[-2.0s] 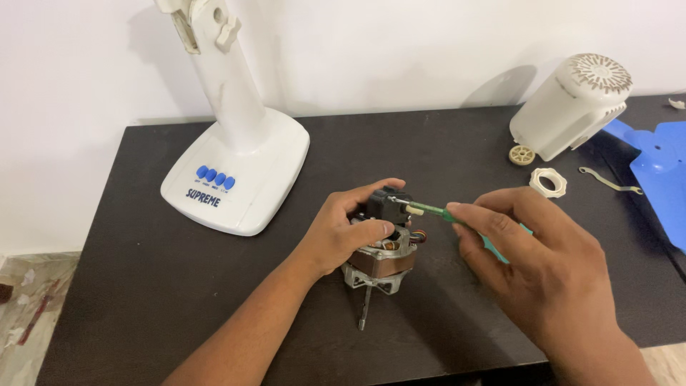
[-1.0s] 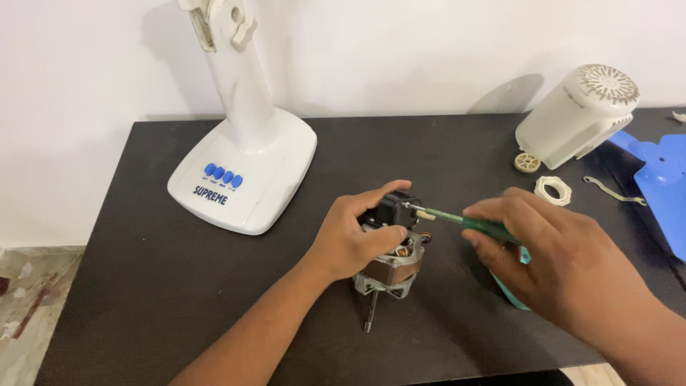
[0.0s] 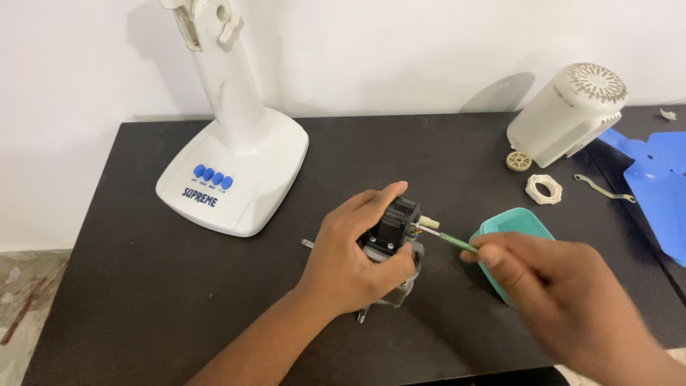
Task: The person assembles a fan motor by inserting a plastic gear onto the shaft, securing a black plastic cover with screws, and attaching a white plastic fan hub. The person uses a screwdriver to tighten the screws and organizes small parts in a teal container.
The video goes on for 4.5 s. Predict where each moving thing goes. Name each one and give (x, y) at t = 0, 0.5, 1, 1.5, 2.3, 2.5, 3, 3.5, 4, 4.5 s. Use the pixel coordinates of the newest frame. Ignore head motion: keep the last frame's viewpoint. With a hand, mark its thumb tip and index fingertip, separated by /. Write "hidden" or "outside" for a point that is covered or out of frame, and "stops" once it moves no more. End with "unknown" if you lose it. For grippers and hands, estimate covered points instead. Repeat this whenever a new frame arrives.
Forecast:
green screwdriver: (465, 246) (462, 249) (462, 247) (459, 244) (443, 240) (439, 241) (439, 238) (433, 240) (430, 242) (455, 248)
left hand: (408, 252)/(403, 186) (408, 257)/(404, 189) (406, 253)/(400, 186) (410, 251)/(400, 183) (403, 254)/(397, 193) (404, 251)/(397, 192) (402, 252)/(400, 194) (405, 251)/(397, 194) (402, 258)/(392, 199) (404, 246)/(380, 191)
right hand: (488, 259)/(478, 256) (474, 280)/(470, 240) (472, 266)/(468, 256) (477, 242)/(473, 280) (450, 258)/(464, 269) (447, 243)/(453, 273) (446, 257)/(449, 238) (441, 250)/(446, 256) (440, 243)/(436, 273) (438, 246)/(440, 248)

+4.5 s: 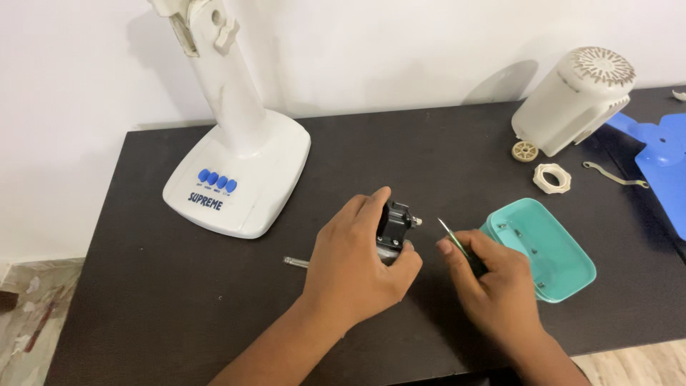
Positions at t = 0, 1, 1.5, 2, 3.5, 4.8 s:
metal fan motor: (390, 242) (368, 227) (366, 224) (362, 222) (363, 213) (364, 214)
green screwdriver: (462, 248) (450, 220) (492, 209) (475, 231) (475, 221) (487, 226)
left hand: (408, 247)/(383, 193) (370, 201)/(370, 173) (372, 190)/(360, 167) (365, 185)/(347, 161) (354, 180)/(340, 162) (353, 177)/(340, 161)
right hand: (444, 246)/(446, 248) (468, 240)/(449, 230) (480, 239)/(483, 224) (469, 242)/(477, 223) (460, 241)/(467, 226) (475, 252)/(477, 236)

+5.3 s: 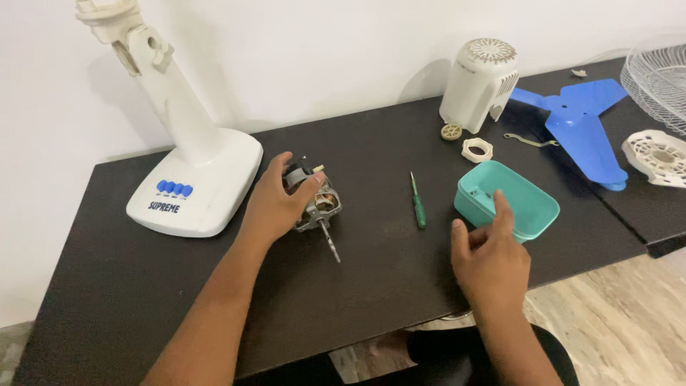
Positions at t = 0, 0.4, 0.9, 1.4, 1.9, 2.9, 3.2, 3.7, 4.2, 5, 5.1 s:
teal plastic container: (506, 202) (500, 206) (485, 216) (482, 222) (481, 222) (486, 223) (489, 226) (509, 220) (529, 203) (529, 195) (529, 195)
left hand: (320, 178)/(287, 158) (321, 178)/(291, 158) (319, 177)/(292, 160) (320, 176)/(295, 161) (319, 176)/(296, 160) (321, 175)/(295, 161) (320, 175)/(296, 162) (320, 171)/(295, 156) (317, 166)/(297, 152) stops
right hand: (458, 226)/(501, 194) (475, 234)/(502, 235) (470, 251)/(498, 227) (463, 261)/(496, 231) (459, 260)/(495, 231) (460, 261)/(500, 231) (474, 258)/(503, 234) (497, 252)/(527, 227) (519, 218)/(542, 214) (486, 239)/(486, 229) (498, 231)/(503, 220)

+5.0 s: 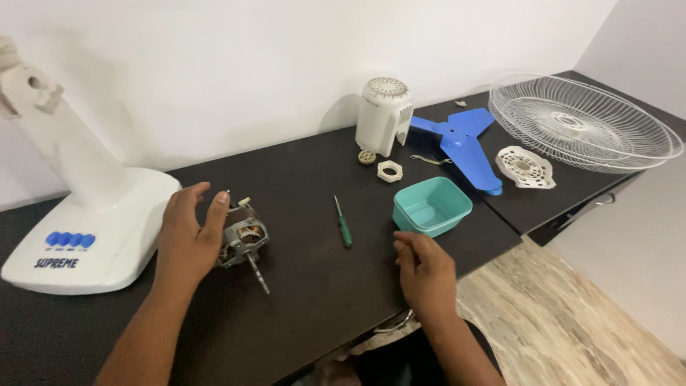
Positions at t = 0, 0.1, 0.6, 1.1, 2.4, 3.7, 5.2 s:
metal fan motor: (242, 232) (242, 232) (242, 232) (242, 232) (243, 239) (226, 216) (244, 200)
left hand: (224, 196)/(205, 188) (224, 197)/(205, 188) (201, 191)/(192, 186) (160, 190)/(164, 191) (244, 299)/(241, 193) (227, 216)/(208, 193) (227, 230)/(214, 191)
right hand: (399, 245)/(398, 236) (407, 236)/(410, 225) (355, 240)/(353, 230) (248, 173)/(246, 160) (247, 178)/(266, 196) (244, 238)/(221, 180) (254, 227)/(250, 172)

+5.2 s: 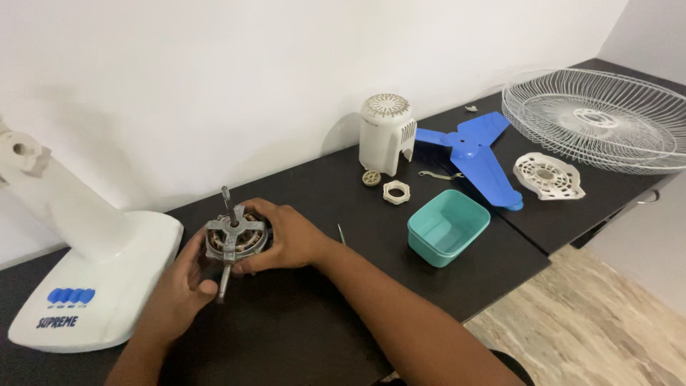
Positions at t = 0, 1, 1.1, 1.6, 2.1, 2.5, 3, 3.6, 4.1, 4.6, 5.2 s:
metal fan motor: (236, 238) (232, 260) (231, 260) (209, 251) (211, 248) (209, 250) (198, 249) (208, 241) (202, 241) (190, 239) (198, 235)
round white slotted plastic motor cover: (548, 176) (548, 176) (548, 176) (548, 176) (548, 176) (548, 176) (549, 175) (551, 141) (105, 87) (241, 124) (184, 147)
left hand: (211, 280)/(205, 230) (261, 296)/(219, 232) (256, 293)/(216, 238) (229, 273)/(195, 229) (231, 264)/(195, 234) (227, 264)/(199, 235) (219, 260)/(196, 250) (234, 260)/(196, 222) (221, 266)/(195, 224) (202, 236)/(186, 227) (225, 246)/(176, 233)
right hand: (239, 275)/(237, 212) (251, 294)/(222, 204) (248, 292)/(225, 199) (230, 274)/(228, 180) (553, 216)/(577, 203) (545, 176)/(605, 162) (525, 186)/(578, 168) (520, 160)/(579, 140) (198, 139)/(230, 102) (298, 133)/(289, 141) (242, 167)/(233, 174)

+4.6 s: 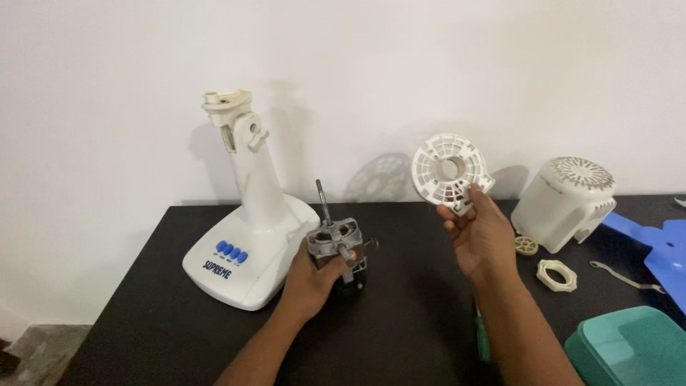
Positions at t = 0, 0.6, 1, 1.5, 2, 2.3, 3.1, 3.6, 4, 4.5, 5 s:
metal fan motor: (337, 248) (347, 248) (343, 255) (339, 267) (363, 272) (363, 275) (363, 270) (357, 280) stops
round white slotted plastic motor cover: (450, 172) (401, 183) (365, 200) (351, 236) (367, 264) (365, 269) (356, 273) (348, 282) (351, 282) (353, 278) (357, 278)
left hand: (351, 252)/(334, 233) (367, 270)/(329, 239) (363, 276)/(326, 236) (364, 271)/(322, 235) (374, 296)/(340, 244) (375, 299)/(339, 238) (373, 302)/(341, 222) (365, 302)/(353, 242) (347, 294)/(353, 236) (339, 267)/(344, 239) (347, 281)/(345, 238)
right hand: (477, 184)/(460, 188) (421, 207)/(407, 208) (389, 224)/(376, 226) (413, 217)/(415, 251) (367, 267)/(360, 225) (357, 276)/(355, 231) (346, 292)/(347, 253) (341, 304)/(340, 274) (341, 300)/(344, 269) (338, 294)/(347, 263) (370, 300)/(360, 228)

